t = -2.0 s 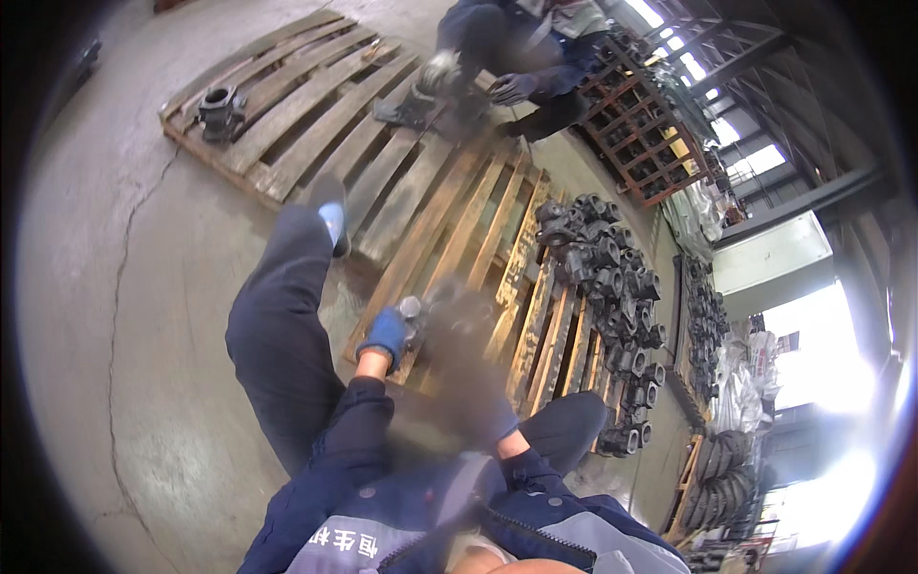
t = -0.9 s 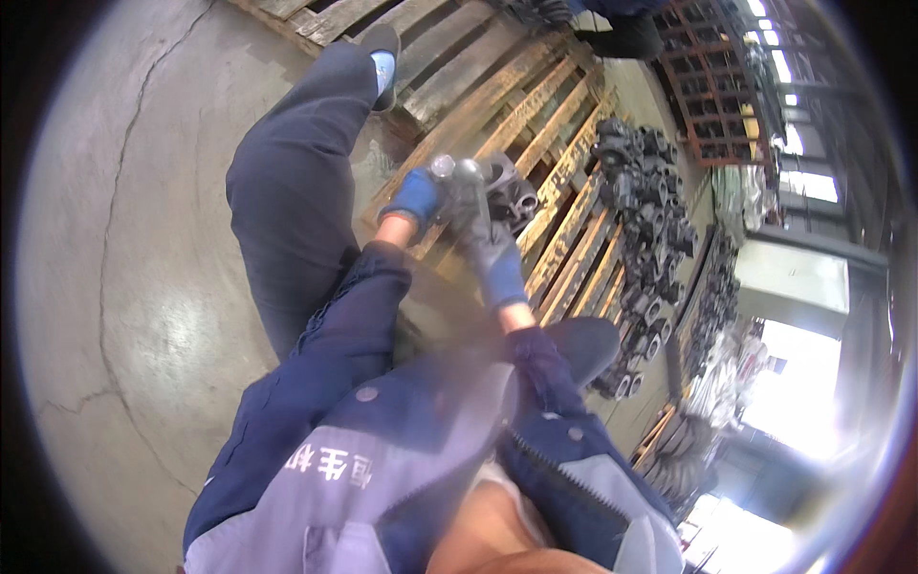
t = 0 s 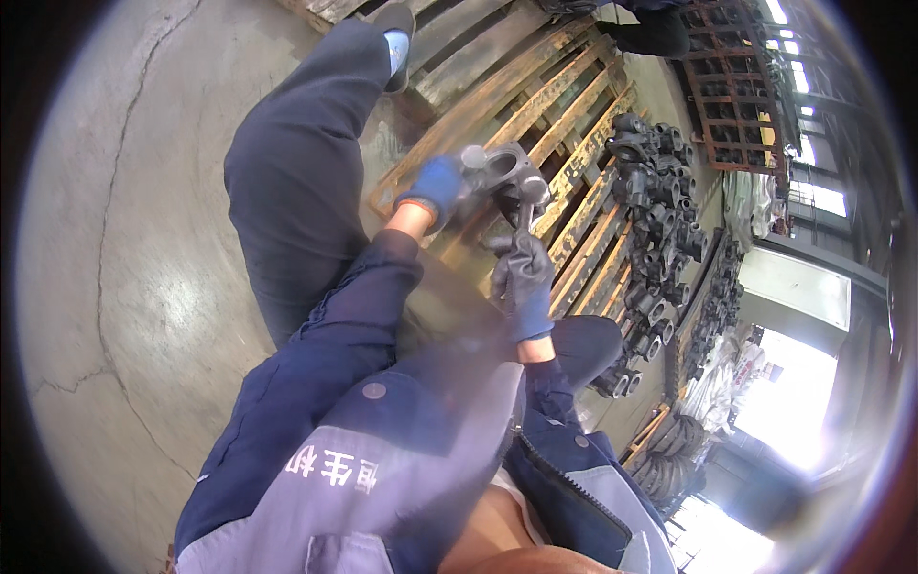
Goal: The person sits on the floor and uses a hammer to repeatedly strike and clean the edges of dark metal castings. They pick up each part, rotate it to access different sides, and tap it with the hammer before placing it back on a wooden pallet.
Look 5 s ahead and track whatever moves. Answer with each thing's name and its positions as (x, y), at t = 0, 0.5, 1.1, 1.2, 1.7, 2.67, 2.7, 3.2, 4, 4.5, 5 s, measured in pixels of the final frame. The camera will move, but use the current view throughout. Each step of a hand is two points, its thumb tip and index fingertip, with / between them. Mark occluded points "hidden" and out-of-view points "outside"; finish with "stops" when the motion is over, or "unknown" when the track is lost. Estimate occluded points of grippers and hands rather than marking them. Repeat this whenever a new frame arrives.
steel hammer: (528, 208) (484, 187) (530, 213) (528, 212) (508, 186) (590, 225) (597, 227) (558, 212) (548, 209) (539, 167) (546, 212)
steel punch: (472, 159) (456, 150) (468, 164) (472, 169) (476, 166) (442, 137) (440, 138) (461, 156) (464, 168) (468, 164) (447, 150)
left hand: (477, 181)/(463, 171) (461, 170)/(453, 166) (470, 186)/(460, 172) (472, 188)/(459, 174) (462, 188)/(455, 181) (459, 161)/(458, 149) (457, 159)/(456, 149) (465, 170)/(459, 161) (475, 184)/(467, 167) (474, 180)/(468, 171) (462, 163)/(464, 151)
right hand: (518, 236)/(509, 236) (477, 220)/(472, 218) (512, 258)/(498, 258) (504, 260)/(499, 252) (494, 225)/(476, 231) (552, 256)/(515, 263) (563, 256)/(524, 260) (538, 252)/(511, 252) (518, 265)/(501, 253) (509, 213)/(498, 211) (532, 250)/(508, 261)

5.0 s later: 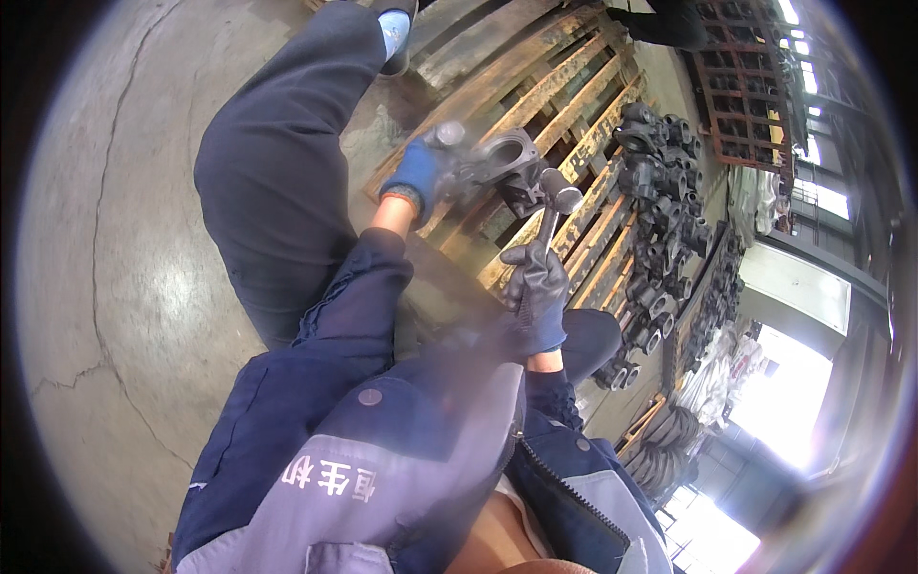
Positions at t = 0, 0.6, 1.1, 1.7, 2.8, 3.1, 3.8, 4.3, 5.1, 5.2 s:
steel hammer: (554, 208) (542, 173) (497, 185) (548, 189) (528, 189) (479, 227) (409, 283) stops
steel punch: (449, 136) (463, 151) (463, 158) (462, 146) (450, 124) (480, 150) (537, 203) (572, 241) (577, 152) (595, 118)
dark metal casting: (506, 169) (506, 169) (506, 169) (506, 169) (506, 169) (506, 169) (518, 184) (541, 185) (548, 150) (562, 116)
left hand: (465, 151)/(466, 138) (473, 170)/(479, 157) (460, 173)/(463, 165) (466, 157)/(474, 150) (457, 137)/(457, 121) (447, 181)/(446, 172) (460, 191)/(453, 183) (502, 145)/(481, 126) (504, 127)/(490, 122) (507, 101)/(495, 93)
right hand: (536, 247)/(511, 256) (539, 230)/(506, 234) (491, 234)/(471, 243) (547, 232)/(505, 248) (509, 238)/(494, 239) (442, 312)/(448, 310) (432, 259)/(436, 239) (529, 248)/(524, 233) (555, 151)/(543, 134) (573, 118)/(560, 100)

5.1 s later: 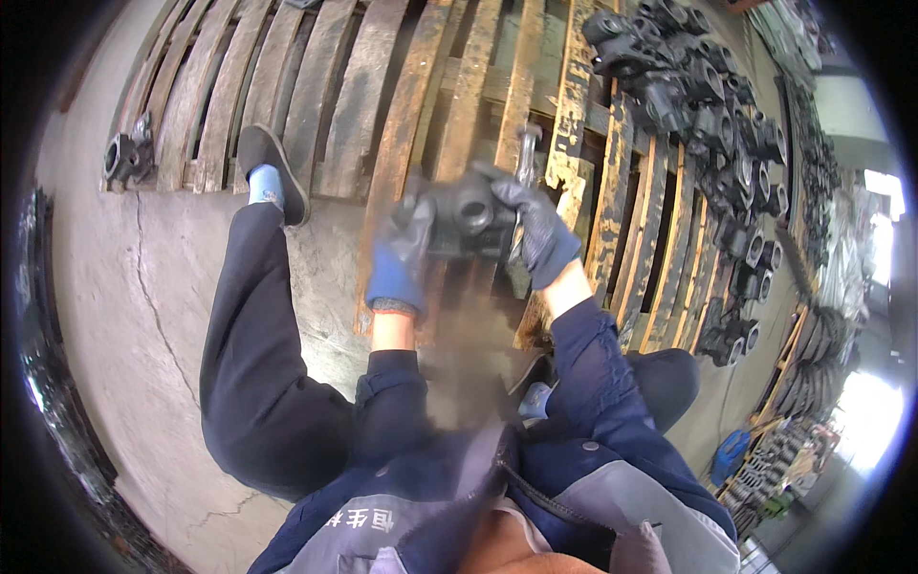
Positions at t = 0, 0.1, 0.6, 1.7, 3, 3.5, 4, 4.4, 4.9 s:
steel punch: (525, 169) (505, 118) hidden (650, 360) (644, 360) (644, 360) hidden hidden hidden
dark metal casting: (466, 218) (440, 176) (418, 18) (426, 25) stops
dark metal casting: (721, 346) (721, 346) (721, 346) (721, 346) (711, 345) (699, 329) (510, 280) (468, 302) (463, 296)
left hand: (423, 202)/(416, 196) (392, 185)/(386, 173) (374, 183)/(372, 172) (485, 354)/(485, 340) (487, 349)/(484, 336) (515, 198)/(526, 157) (408, 185)/(393, 126) (318, 186)/(306, 136) (401, 271)/(394, 270)
right hand: (500, 184)/(480, 166) (482, 139)/(459, 119) (445, 47)/(439, 43) (640, 360)/(637, 361) (698, 345)/(705, 343) (714, 313)/(706, 313) (561, 248)/(536, 247) (465, 297)/(470, 272) (523, 274)/(525, 271)

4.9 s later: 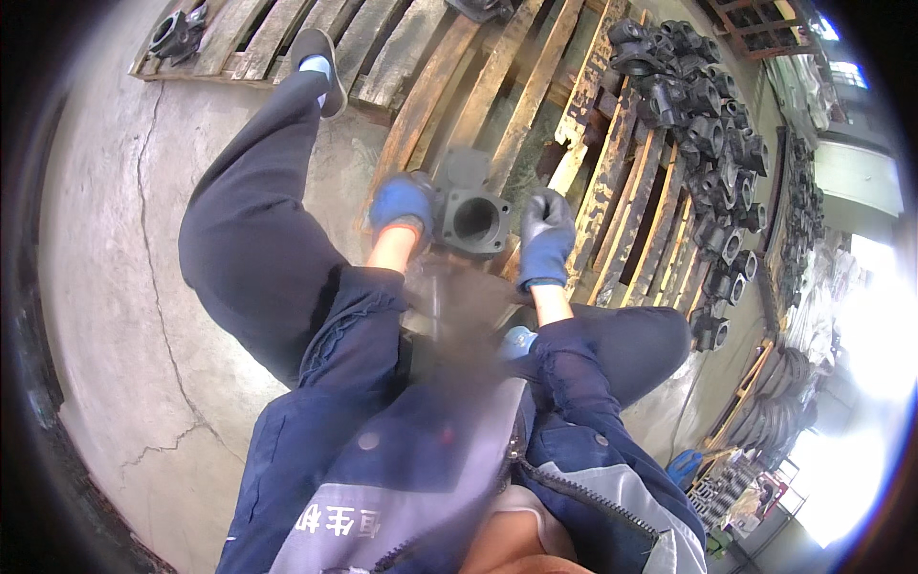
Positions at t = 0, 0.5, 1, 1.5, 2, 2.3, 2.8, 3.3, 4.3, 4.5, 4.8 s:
dark metal casting: (469, 208) (459, 216) (517, 179) (545, 205) (592, 212) (587, 213) (558, 216) (604, 205) (505, 180) (492, 188) (496, 197)
left hand: (417, 175)/(407, 179) (421, 201)/(410, 207) (477, 152)/(462, 161) (496, 166)/(488, 171) (522, 201)/(516, 169) (516, 196)/(511, 165) (514, 257)/(509, 191) (500, 194)/(503, 186) (466, 173)/(479, 151) (502, 206)/(502, 167) (526, 219)/(525, 178)
right hand: (528, 195)/(528, 198) (491, 226)/(485, 228) (560, 198)/(557, 183) (609, 223)/(605, 222) (626, 227)/(615, 220) (650, 231)/(627, 226) (656, 234)/(642, 263) (664, 228)/(651, 211) (556, 263)/(591, 207) (517, 276)/(578, 212) (497, 287)/(579, 222)

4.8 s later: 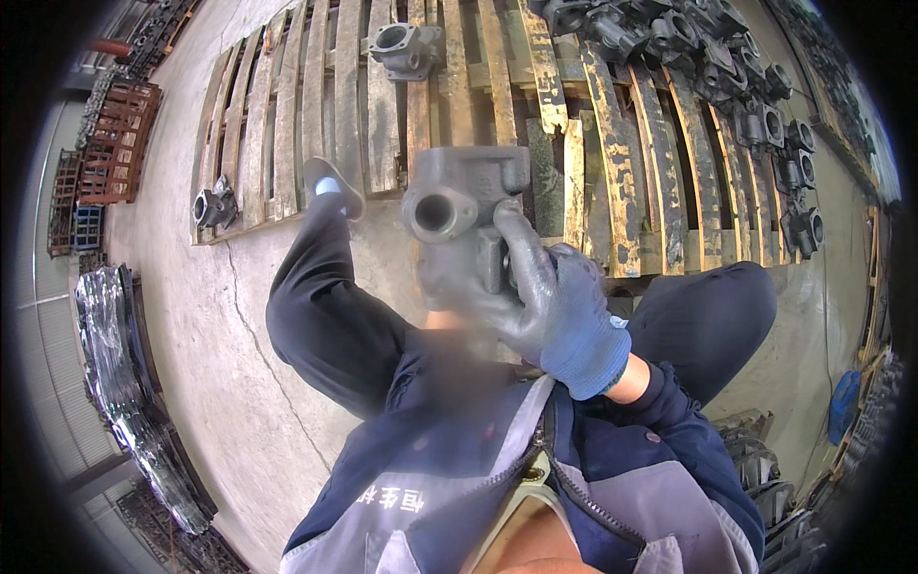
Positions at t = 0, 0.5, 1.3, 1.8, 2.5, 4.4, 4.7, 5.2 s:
dark metal casting: (462, 222) (490, 197) (515, 233) (500, 229) (474, 221) stops
left hand: (504, 225)/(492, 191) (516, 213)/(504, 176) (439, 195)/(467, 217) (479, 266)/(467, 250) (416, 233)/(427, 228) (554, 222)/(563, 210) (504, 203)/(515, 181) (519, 262)/(527, 253)
right hand: (476, 296)/(507, 207) (516, 237)/(528, 195) (563, 212)/(549, 219) (530, 226)/(536, 215) (503, 195)/(497, 202) (743, 264)/(735, 265) (786, 225)/(786, 218) (708, 187)/(704, 185)

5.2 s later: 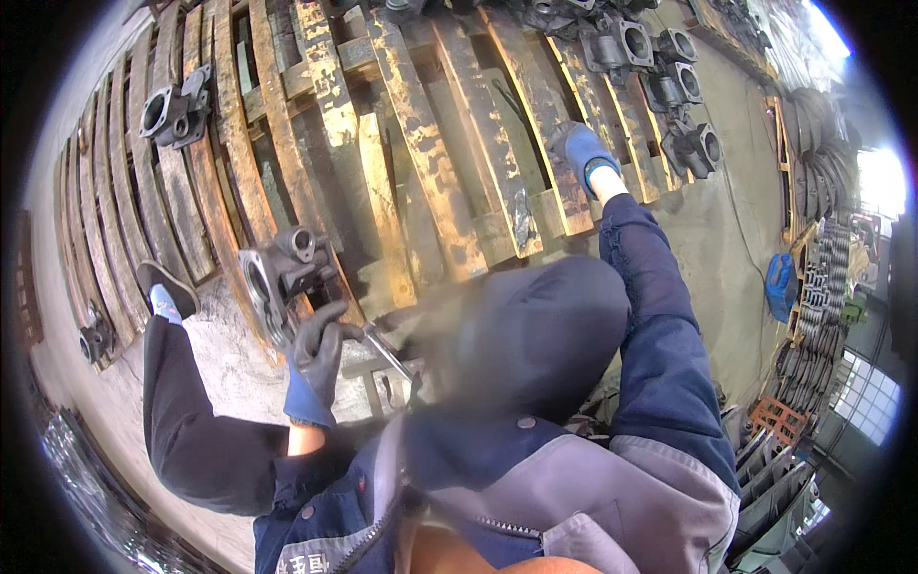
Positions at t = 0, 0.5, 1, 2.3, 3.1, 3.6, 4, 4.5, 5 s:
steel hammer: (383, 349) (383, 349) (383, 349) (383, 349) (376, 352) (368, 356) (332, 356) (276, 391) (234, 403)
steel punch: hidden hidden hidden (189, 391) (258, 352) (300, 338) (264, 350) stops
left hand: (336, 325)/(343, 307) (360, 326)/(367, 313) (377, 331)/(384, 321) (186, 382)/(177, 367) (282, 346)/(259, 330) (296, 341)/(282, 331) (273, 341)/(269, 337) (271, 344)/(268, 335) (270, 344)/(267, 327)
right hand: (561, 129)/(556, 127) (557, 122)/(553, 115) (555, 121)/(556, 127) (391, 349)/(397, 336) (378, 341)/(387, 343) (376, 363)/(383, 361) (347, 362)/(356, 354) (305, 401)/(316, 387) (288, 420)/(280, 390)

